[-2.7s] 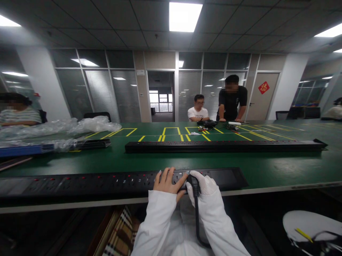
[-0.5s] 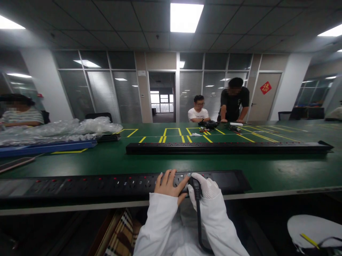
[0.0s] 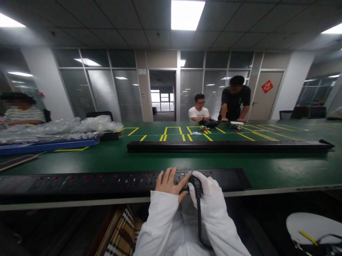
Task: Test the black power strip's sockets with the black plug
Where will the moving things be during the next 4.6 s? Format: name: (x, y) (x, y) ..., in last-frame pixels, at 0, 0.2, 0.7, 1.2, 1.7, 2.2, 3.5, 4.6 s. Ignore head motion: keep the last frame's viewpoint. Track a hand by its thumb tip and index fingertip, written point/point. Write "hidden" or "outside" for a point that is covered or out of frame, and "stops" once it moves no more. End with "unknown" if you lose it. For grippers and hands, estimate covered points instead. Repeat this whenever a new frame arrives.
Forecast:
black plug with cable: (196, 183) (196, 183) (196, 183) (196, 183) (196, 183) (196, 184) (193, 172) (206, 171)
left hand: (185, 190)/(189, 172) (186, 190)/(188, 172) (186, 189)/(188, 172) (186, 189)/(188, 172) (184, 189)/(188, 172) (186, 189)/(188, 173) (185, 182)/(185, 168) (201, 183)/(199, 165)
right hand: (192, 184)/(195, 172) (192, 184)/(195, 172) (192, 183)/(194, 171) (193, 184)/(194, 172) (193, 184)/(195, 172) (192, 184)/(194, 173) (190, 167)/(191, 167) (201, 167)/(203, 165)

